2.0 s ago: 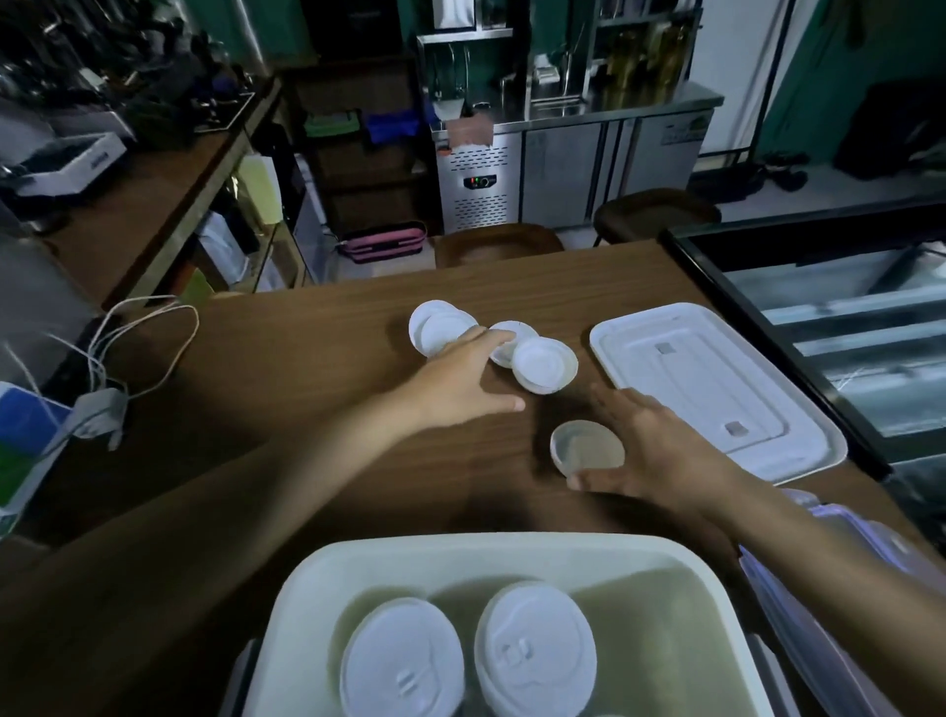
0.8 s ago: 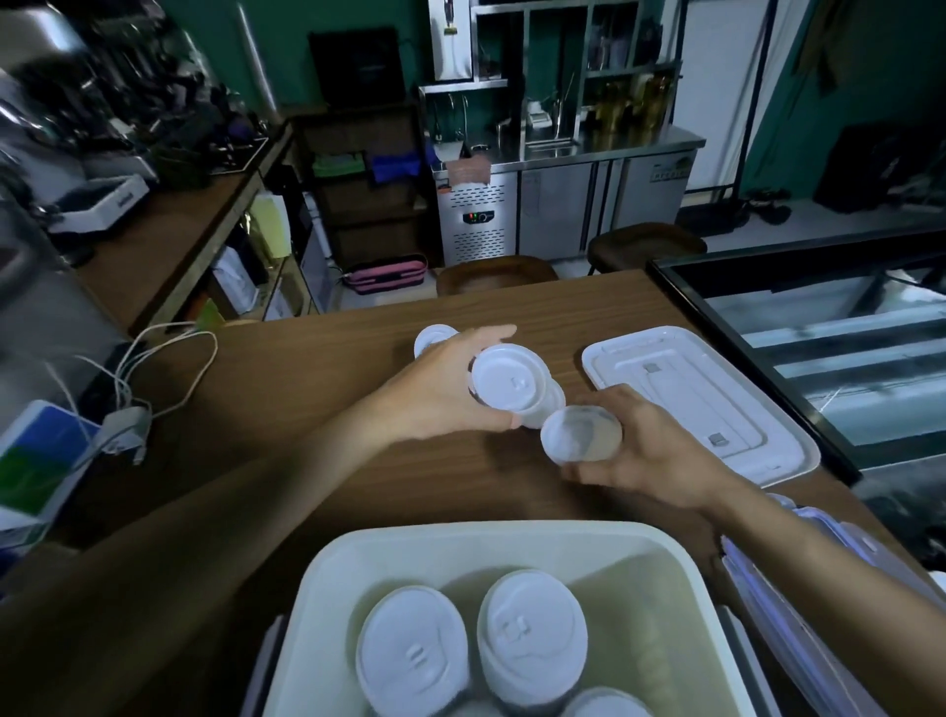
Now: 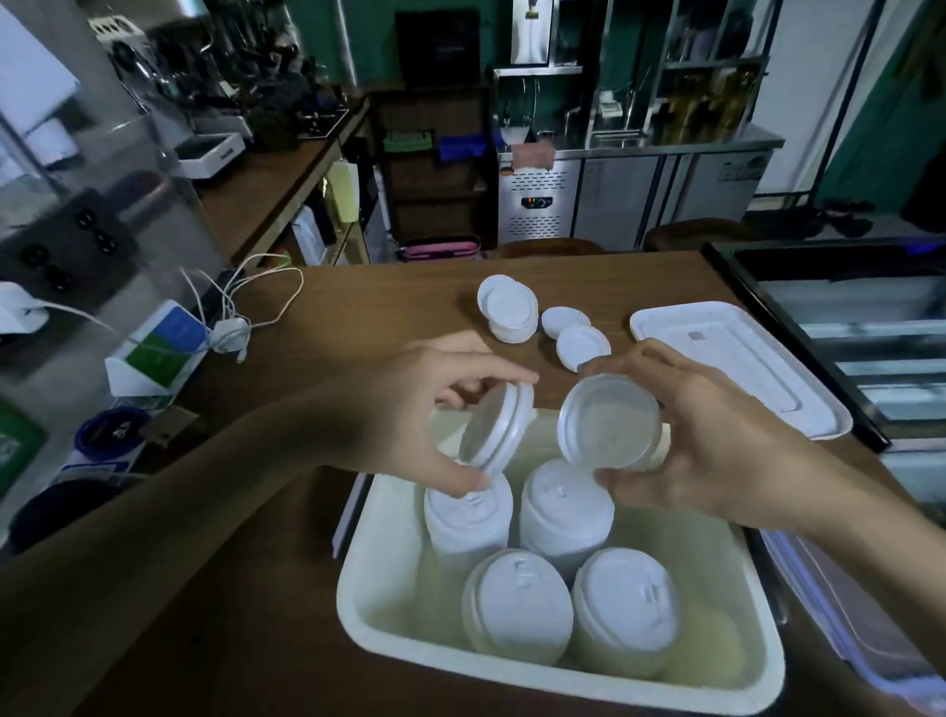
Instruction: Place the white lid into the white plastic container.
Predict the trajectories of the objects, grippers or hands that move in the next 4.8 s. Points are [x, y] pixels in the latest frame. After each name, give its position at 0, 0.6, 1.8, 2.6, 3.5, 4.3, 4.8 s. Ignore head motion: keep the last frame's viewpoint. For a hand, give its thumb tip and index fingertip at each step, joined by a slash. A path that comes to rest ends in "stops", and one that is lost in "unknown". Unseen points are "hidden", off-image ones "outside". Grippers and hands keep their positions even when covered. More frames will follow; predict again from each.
white cup lid: [498, 426] [468, 486] [476, 493] [471, 480] stops
white cup lid: [609, 424] [610, 473] [562, 493] stops
white cup lid: [582, 347] [582, 347] [582, 347] [582, 347] [581, 351] [597, 371] [597, 376]
left hand: [488, 484]/[542, 376] [464, 540]/[500, 459] [475, 536]/[492, 466] [518, 451]/[508, 411] [548, 338]/[582, 294] [556, 356]/[581, 318] [569, 338]/[590, 291]
right hand: [598, 483]/[580, 385] [613, 531]/[599, 432] [538, 529]/[552, 457] [561, 447]/[593, 423] [565, 370]/[592, 338] [578, 375]/[599, 349] [574, 385]/[602, 350]

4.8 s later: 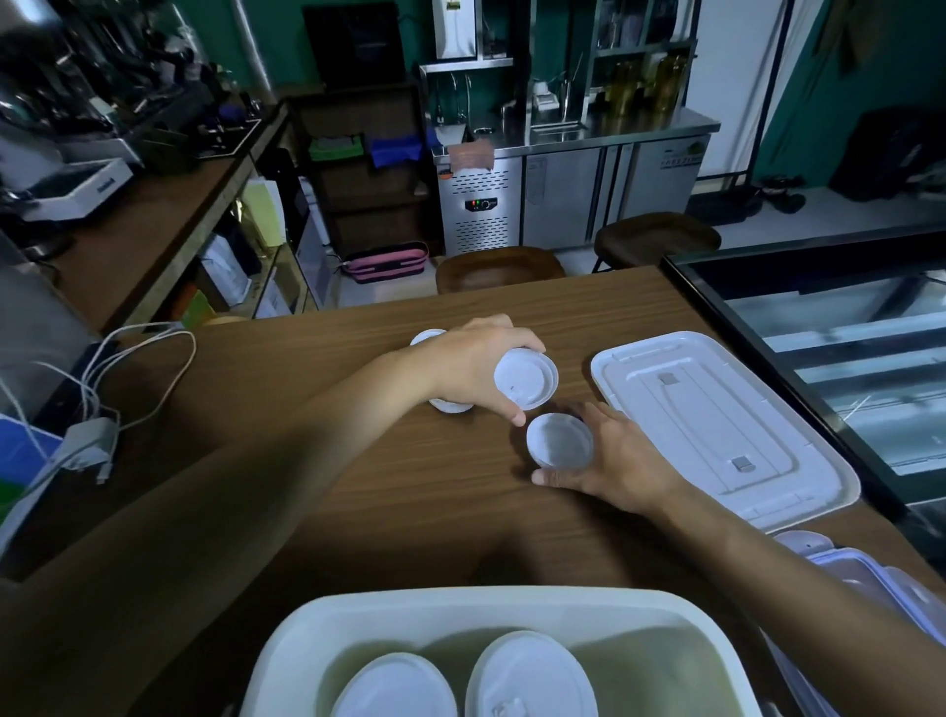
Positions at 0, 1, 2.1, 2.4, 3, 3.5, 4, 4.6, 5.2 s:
white cup lid: [525, 378] [425, 614] outside outside outside outside stops
white cup lid: [560, 442] [541, 587] outside outside outside outside stops
white cup lid: [427, 339] [427, 339] [427, 339] [427, 339] [427, 339] [427, 339] [427, 339] [426, 360] [409, 386]
left hand: [519, 418]/[540, 350] outside/[452, 539] outside outside outside outside/[461, 651] [404, 426]/[401, 378] [427, 403]/[432, 330] [407, 436]/[416, 357]
right hand: [532, 478]/[562, 416] outside/[535, 581] outside outside outside outside/[523, 696] [471, 443]/[480, 378] [429, 405]/[450, 350] [440, 436]/[453, 322]

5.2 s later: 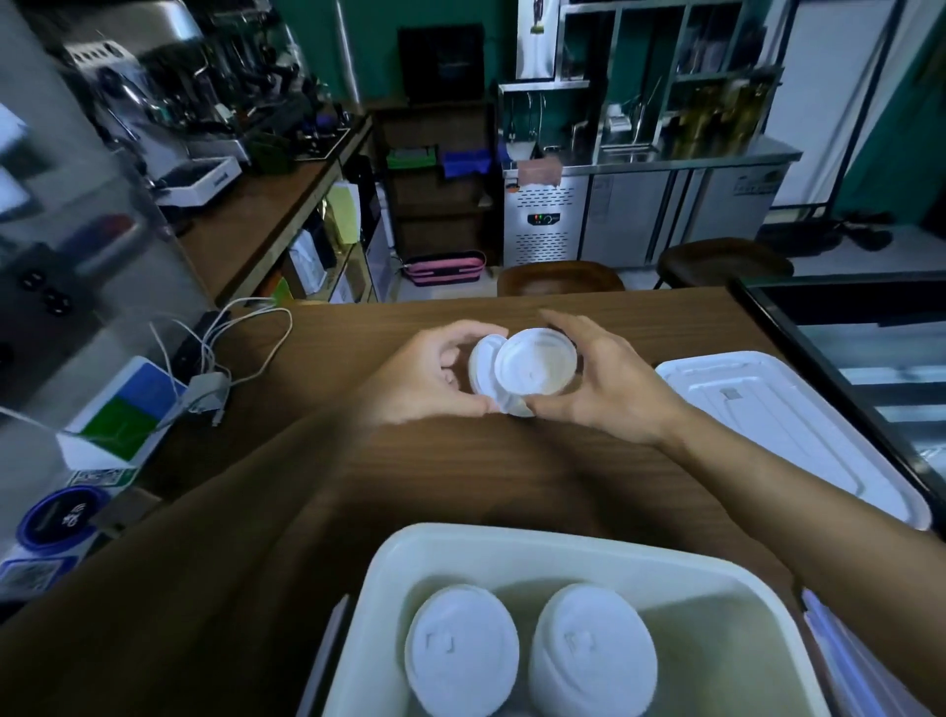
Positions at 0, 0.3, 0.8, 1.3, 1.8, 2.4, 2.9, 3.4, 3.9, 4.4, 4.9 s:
white cup lid: [491, 368] [502, 443] [527, 604] [472, 671] [462, 661] [464, 651] [462, 659] [461, 627] stops
white cup lid: [535, 362] [560, 448] [610, 569] [640, 663] [590, 662] [587, 650] [584, 654] [584, 629] stops
left hand: [491, 408]/[505, 340] [512, 501]/[523, 407] [545, 695]/[571, 518] outside/[507, 612] outside/[494, 598] [469, 699]/[494, 577] [491, 679]/[493, 558] [500, 424]/[493, 401] [544, 412]/[517, 363] [534, 409]/[526, 366] [522, 428]/[531, 350]
right hand: [523, 410]/[540, 313] [562, 513]/[562, 404] [597, 658]/[589, 513] outside/[586, 600] outside/[552, 616] outside/[560, 612] [591, 716]/[578, 603] [573, 458]/[570, 403] [539, 441]/[546, 390] [524, 427]/[532, 376] [551, 443]/[547, 371]

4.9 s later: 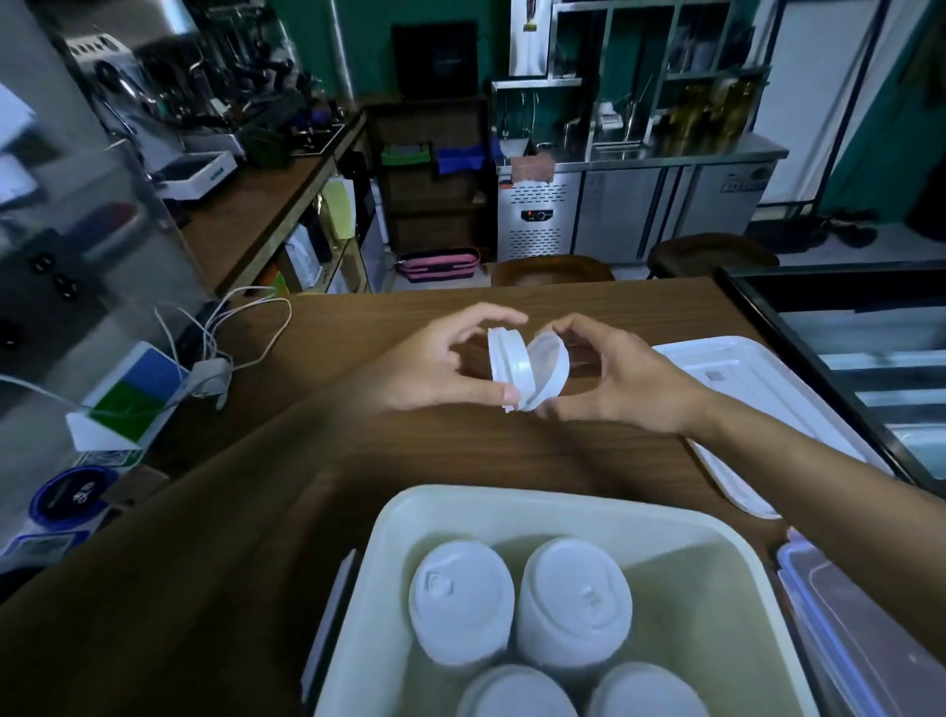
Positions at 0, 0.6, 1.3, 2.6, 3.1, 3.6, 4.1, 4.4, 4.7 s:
white cup lid: [508, 367] [503, 571] outside [526, 705] [514, 666] [502, 620] [498, 622] [498, 622] hidden
white cup lid: [545, 368] [579, 503] [656, 705] [627, 656] [610, 628] [589, 575] [587, 587] stops
left hand: [515, 397]/[524, 327] [522, 632]/[520, 527] outside outside/[550, 668] [518, 710]/[535, 641] [510, 669]/[515, 577] [620, 426]/[611, 416] [649, 360]/[649, 356] [638, 379]/[668, 362]
right hand: [543, 413]/[539, 346] [595, 617]/[570, 505] outside/[615, 665] outside/[586, 629] outside/[584, 599] [588, 665]/[570, 539] [745, 480]/[748, 452] [727, 463]/[738, 433] [684, 448]/[708, 411]

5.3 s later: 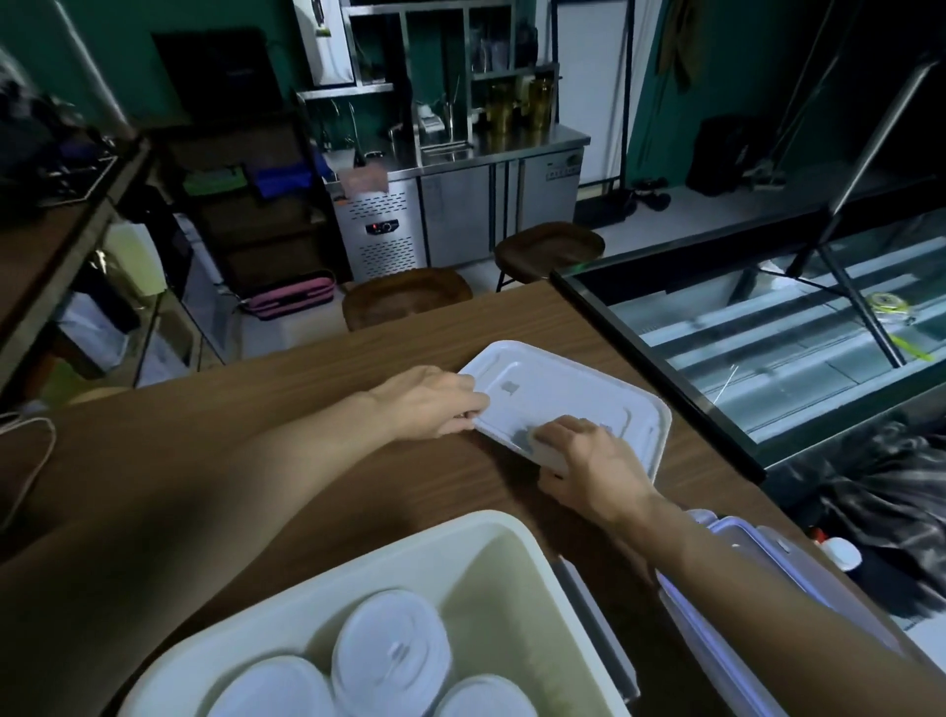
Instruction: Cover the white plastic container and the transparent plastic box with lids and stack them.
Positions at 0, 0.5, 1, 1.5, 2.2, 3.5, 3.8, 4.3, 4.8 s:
white plastic container: [392, 636] [392, 636] [392, 636] [392, 636] [392, 636] [392, 636] outside [404, 701] [383, 703]
white rectangular container lid: [565, 409] [431, 388] [209, 633] outside [378, 690] [378, 677] [374, 656] [355, 610] [344, 608]
left hand: [471, 419]/[463, 415] [311, 356]/[315, 331] outside [56, 660]/[86, 611] [178, 673]/[170, 614] outside outside/[220, 626] [280, 704]/[238, 576] outside/[143, 621]
right hand: [542, 470]/[532, 427] [532, 378]/[545, 354] [372, 414]/[392, 315] [411, 535]/[434, 509] [457, 560]/[468, 541] [519, 574]/[529, 512] [487, 651]/[468, 529] [417, 690]/[440, 509] outside/[347, 540]

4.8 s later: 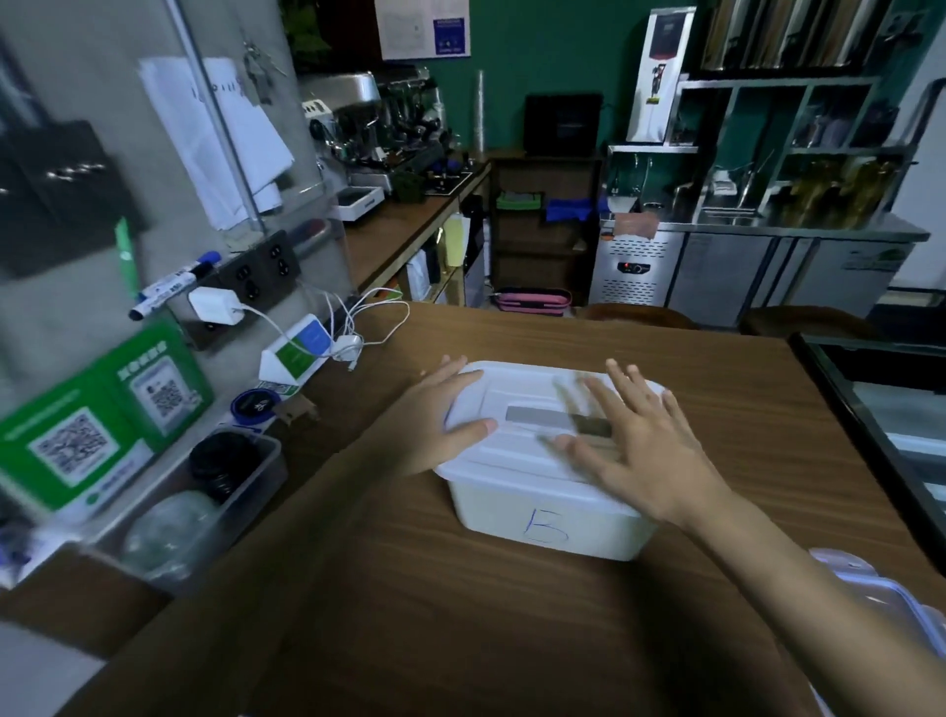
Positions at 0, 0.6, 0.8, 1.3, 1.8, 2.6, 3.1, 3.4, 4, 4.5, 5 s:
transparent plastic box with cup lids inside: [200, 506] [200, 506] [200, 506] [201, 491] [307, 395] [557, 402] stops
transparent lid with blue rim: [879, 614] [879, 614] [879, 614] [879, 614] [879, 614] [879, 614] [879, 614] [879, 614] [879, 614] [929, 690] outside
left hand: [492, 421]/[481, 367] [219, 517]/[181, 437] [199, 541]/[143, 461] [207, 538]/[142, 459] [290, 451]/[279, 376] [511, 436]/[548, 335] [509, 438]/[548, 337] [532, 440]/[578, 324] [849, 615]/[892, 558] [832, 672]/[862, 660] [915, 560]/outside
right hand: [562, 434]/[586, 369] [258, 499]/[264, 408] [215, 505]/[245, 415] [231, 515]/[239, 428] [331, 426]/[354, 343] [593, 445]/[598, 351] [565, 443]/[582, 371] [582, 453]/[602, 346] [911, 682]/[916, 568] outside/[900, 680] outside

